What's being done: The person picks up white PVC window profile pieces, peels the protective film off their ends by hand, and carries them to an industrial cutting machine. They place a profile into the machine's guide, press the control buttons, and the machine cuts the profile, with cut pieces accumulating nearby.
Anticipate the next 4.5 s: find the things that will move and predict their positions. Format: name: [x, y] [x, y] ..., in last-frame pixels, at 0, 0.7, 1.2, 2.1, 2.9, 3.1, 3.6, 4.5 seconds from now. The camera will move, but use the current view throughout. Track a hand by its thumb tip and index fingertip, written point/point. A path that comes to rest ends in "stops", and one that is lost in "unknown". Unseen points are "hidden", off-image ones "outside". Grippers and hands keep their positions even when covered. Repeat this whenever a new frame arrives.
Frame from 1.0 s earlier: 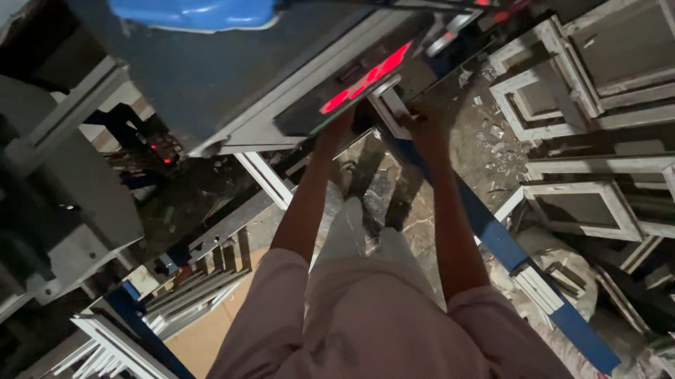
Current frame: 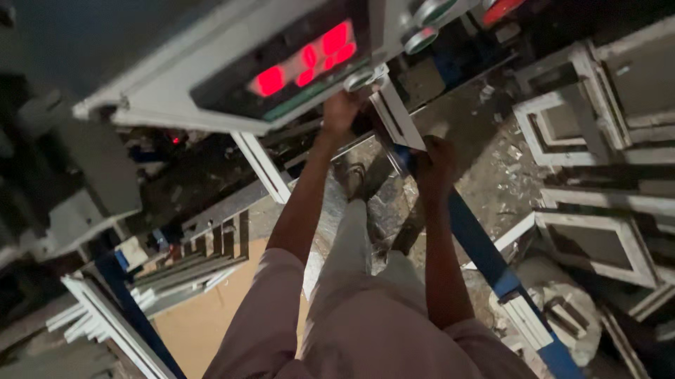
white mitred PVC profile: [394, 112] [395, 105] [387, 101] [377, 130] [377, 139] [381, 139] [352, 107] [358, 132]
left hand: [380, 80]/[354, 57] [386, 62]/[342, 29] [372, 49]/[330, 23] [399, 124]/[384, 96] [379, 58]/[417, 21] [366, 30]/outside [455, 122]/[488, 76] [258, 361]/[242, 350]
right hand: [417, 133]/[420, 120] [419, 136]/[421, 119] [411, 136]/[414, 120] [387, 134]/[390, 125] [392, 145]/[403, 135] [391, 149]/[402, 148] [384, 144]/[410, 125] [396, 121]/[457, 72]

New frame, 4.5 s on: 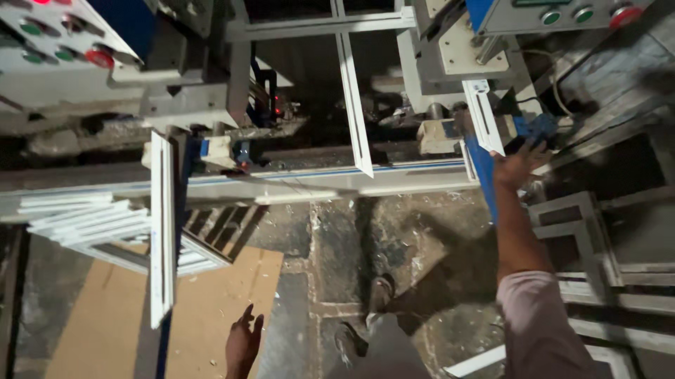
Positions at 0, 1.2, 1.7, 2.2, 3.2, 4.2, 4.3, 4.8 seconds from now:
white mitred PVC profile: [161, 228] [181, 157] [177, 132] [189, 151] [180, 158] [178, 147] [180, 144] [188, 150]
short white ribbed PVC block: [557, 341] [557, 341] [557, 341] [557, 341] [557, 341] [214, 144] [174, 118] [146, 98]
left hand: [266, 306]/[252, 293] [186, 222]/[156, 213] [185, 158]/[163, 150] [190, 187]/[177, 185] [175, 204]/[172, 215] [167, 185]/[144, 178] [169, 181]/[146, 177] [178, 186]/[165, 174]
right hand: [485, 146]/[540, 125] [152, 174]/[165, 149] [155, 114]/[158, 91] [165, 113]/[169, 100] [340, 201]/[350, 188] [207, 162]/[229, 141] [165, 132]/[194, 117] [137, 96]/[174, 85]

